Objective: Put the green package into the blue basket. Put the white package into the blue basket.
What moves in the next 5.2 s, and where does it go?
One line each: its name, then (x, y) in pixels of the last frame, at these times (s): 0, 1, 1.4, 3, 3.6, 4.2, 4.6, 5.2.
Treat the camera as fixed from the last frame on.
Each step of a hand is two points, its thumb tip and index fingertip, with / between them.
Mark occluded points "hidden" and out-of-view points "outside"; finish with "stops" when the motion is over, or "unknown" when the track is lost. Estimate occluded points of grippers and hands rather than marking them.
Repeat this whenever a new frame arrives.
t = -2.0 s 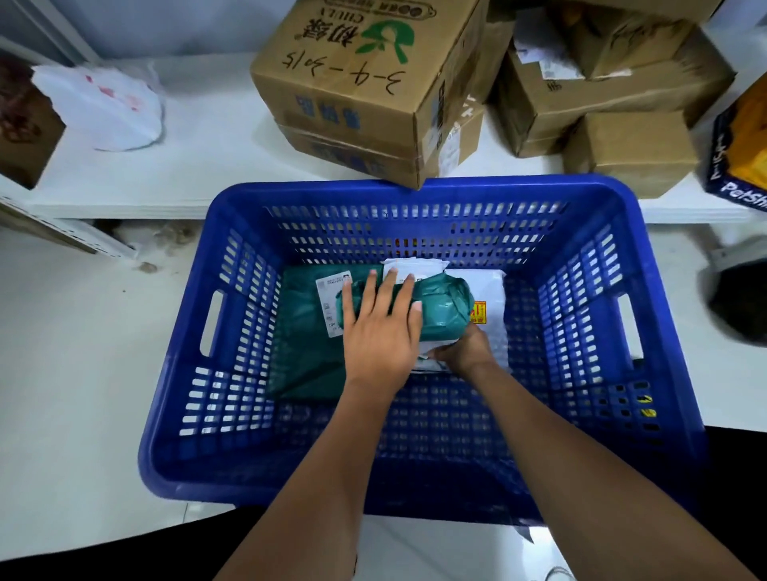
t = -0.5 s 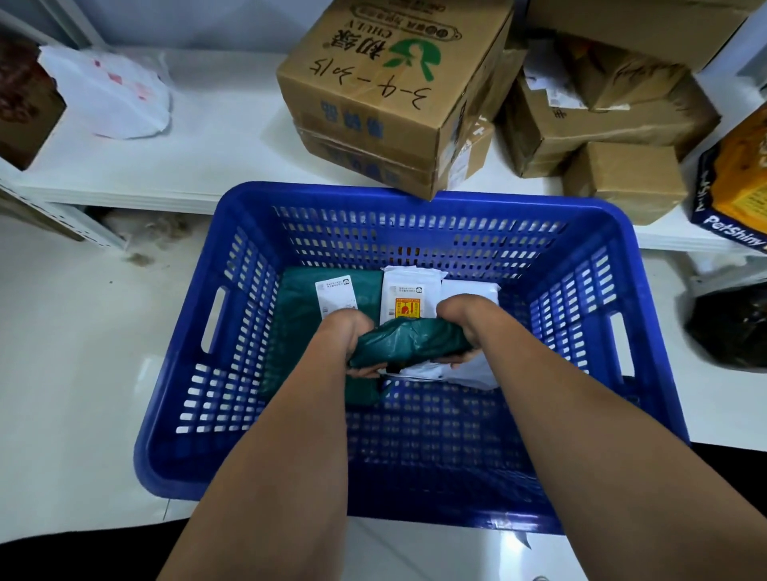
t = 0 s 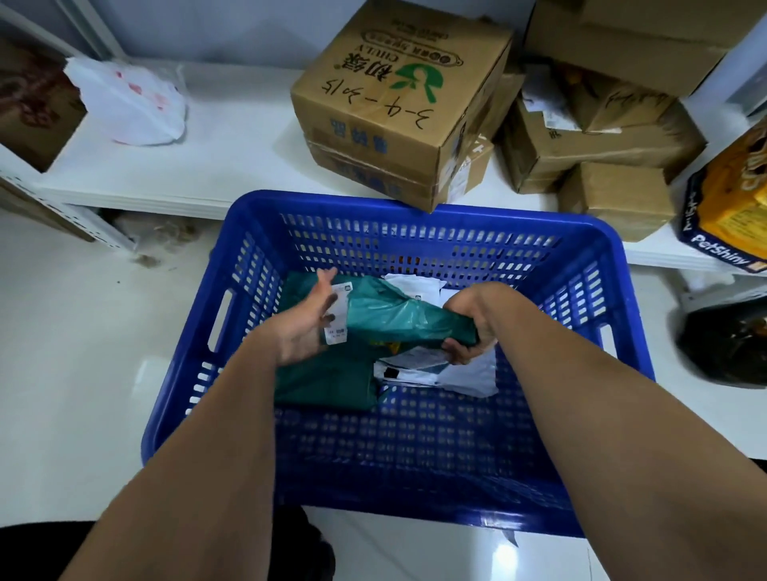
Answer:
green package with yellow sticker: (389, 314) (317, 315) (312, 306) (309, 312) stops
left hand: (337, 267)/(346, 277) (294, 286)/(290, 311) (284, 338)/(253, 368) (302, 329)/(301, 338) outside unknown
right hand: (438, 343)/(436, 353) (342, 337)/(348, 335) (324, 339)/(338, 340) (375, 324)/(390, 303) outside unknown

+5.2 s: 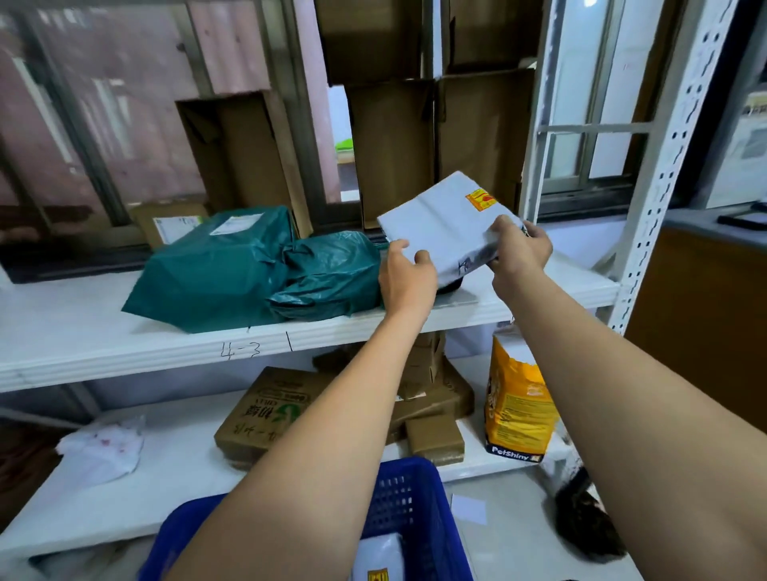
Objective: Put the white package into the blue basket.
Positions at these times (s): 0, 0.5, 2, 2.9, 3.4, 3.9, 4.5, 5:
white package with yellow sticker: (449, 228) (362, 423) outside outside outside outside outside outside
left hand: (418, 251)/(408, 240) (274, 331)/(278, 331) outside outside/(306, 558) (290, 578)/(308, 550) outside/(295, 572) outside/(284, 578) outside
right hand: (496, 223)/(509, 219) (395, 376)/(391, 366) (318, 569)/(328, 561) (310, 579)/(330, 543) outside/(332, 580) outside/(349, 562) outside/(346, 564) (309, 573)/(329, 570)

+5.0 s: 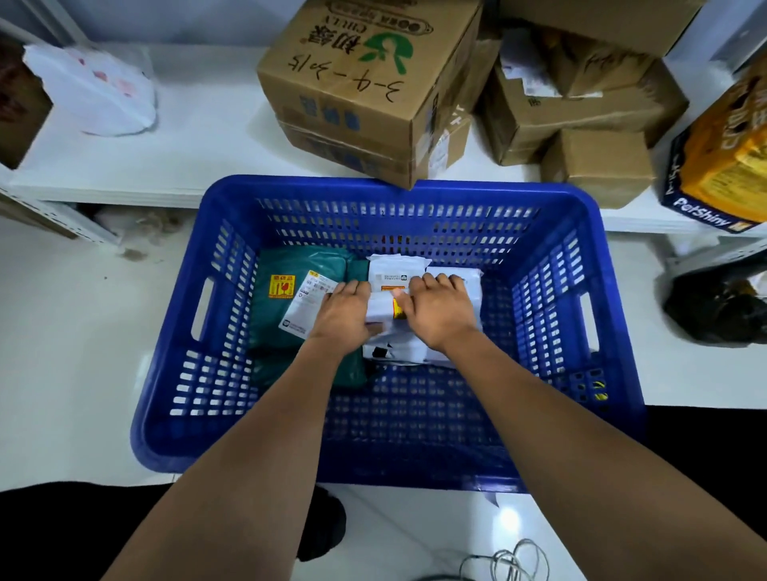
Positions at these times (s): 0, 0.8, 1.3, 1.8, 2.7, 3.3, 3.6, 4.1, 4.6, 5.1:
white package with yellow sticker: (388, 309) (402, 305) (399, 307) (410, 316) (410, 321) (399, 325) (395, 321) (397, 328) (394, 341) (321, 322)
left hand: (388, 324)/(368, 294) (357, 308)/(357, 319) (368, 318)/(366, 331) (378, 292)/(356, 290) (417, 316)/(404, 267) (385, 286)/(373, 292) (346, 287)/(352, 300) (368, 318)/(362, 325) (366, 345)/(364, 349) (310, 308)/(312, 310)
right hand: (397, 289)/(415, 290) (445, 307)/(450, 326) (428, 314)/(437, 331) (443, 286)/(448, 293) (434, 295)/(427, 276) (432, 271)/(430, 292) (446, 289)/(444, 292) (436, 316)/(435, 328) (430, 331)/(438, 337) (387, 291)/(392, 293)

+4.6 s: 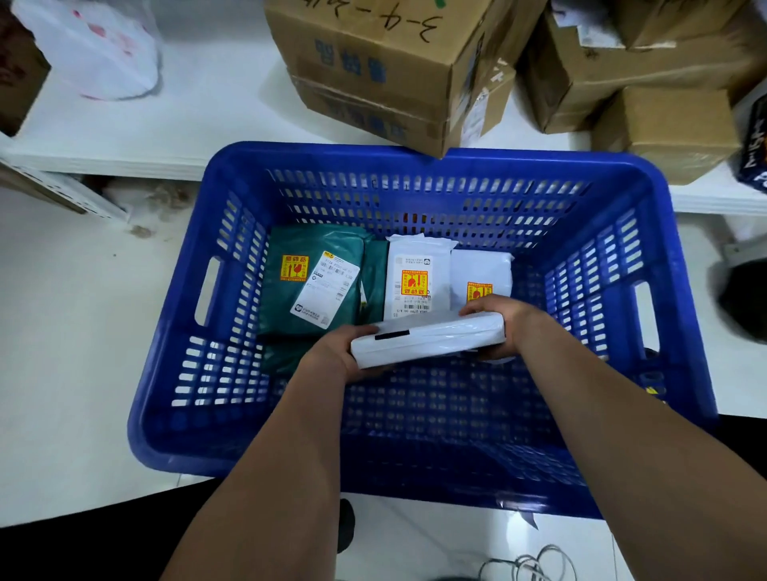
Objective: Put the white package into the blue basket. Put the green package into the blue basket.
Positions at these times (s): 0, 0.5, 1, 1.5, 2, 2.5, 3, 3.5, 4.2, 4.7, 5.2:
white package with yellow sticker: (428, 338) (357, 307) (293, 265) (293, 261) (300, 257) stops
flat green package with white label: hidden hidden hidden hidden hidden hidden hidden hidden hidden outside (484, 309)
left hand: (384, 333)/(382, 338) (325, 291)/(326, 294) (303, 293)/(314, 304) (299, 293)/(299, 297) (304, 296)/(315, 300) (365, 179)/(394, 210) unknown
right hand: (456, 320)/(465, 327) (410, 275)/(414, 277) (347, 235)/(368, 244) (360, 245)/(365, 234) (418, 293)/(415, 280) (508, 201)/(489, 196) unknown

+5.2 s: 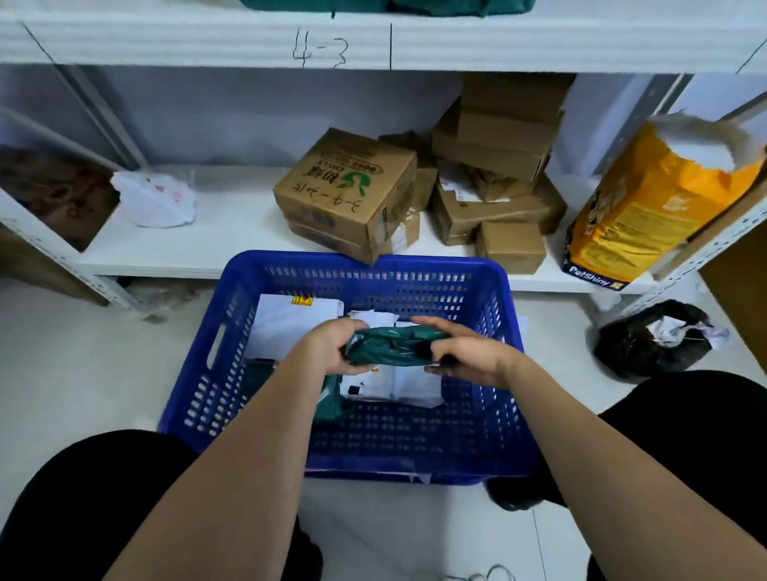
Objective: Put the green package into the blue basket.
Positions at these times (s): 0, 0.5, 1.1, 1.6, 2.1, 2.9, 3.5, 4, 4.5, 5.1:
flat green package with white label: (398, 345) (369, 353) (358, 367) (365, 376) (369, 374) (366, 380) (373, 343) (370, 344) (346, 353) (358, 352)
left hand: (372, 330)/(370, 338) (372, 323)/(361, 331) (336, 349)/(347, 339) (351, 336)/(350, 355) (346, 354)/(360, 360) (351, 370)/(350, 377) (363, 333)/(363, 346) (354, 358)/(344, 331) (337, 370)/(334, 358) (326, 334)/(333, 345)
right hand: (428, 359)/(407, 322) (385, 334)/(387, 336) (368, 334)/(375, 326) (366, 330)/(373, 350) (386, 351)/(378, 364) (379, 370)/(381, 373) (387, 320)/(393, 352) (384, 350)/(383, 328) (341, 324)/(353, 311) (382, 318)/(379, 328)

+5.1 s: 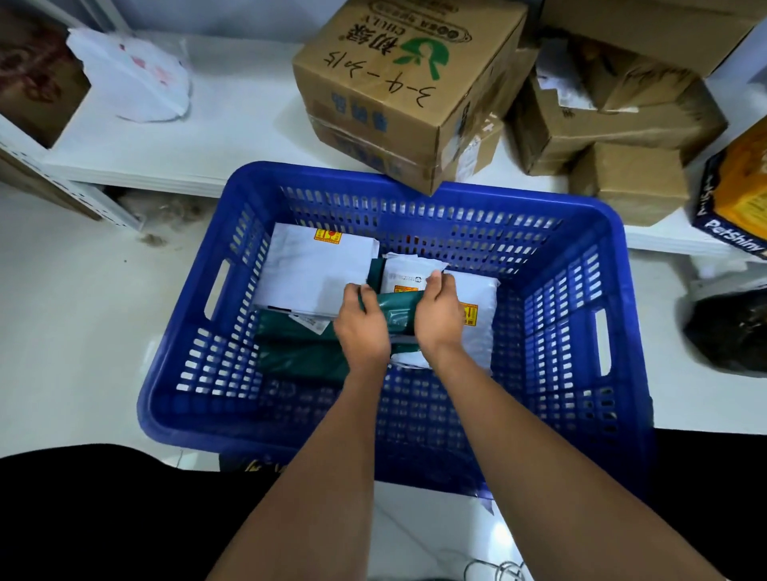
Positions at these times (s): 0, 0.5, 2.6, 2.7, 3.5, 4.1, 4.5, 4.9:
flat green package with white label: (399, 314) (411, 335) (401, 299) (399, 299) (400, 291) stops
left hand: (360, 289)/(368, 304) (398, 317)/(402, 328) (394, 334)/(391, 348) (392, 337)/(392, 348) (353, 312)/(379, 316) (366, 304)/(377, 329) (363, 301)/(374, 340) (362, 321)/(360, 333)
right hand: (439, 273)/(430, 285) (426, 315)/(421, 329) (411, 336)/(417, 317) (404, 322)/(413, 311) (417, 317)/(425, 299) (405, 329)/(411, 339) (411, 336)/(410, 336) (415, 331)/(412, 337)

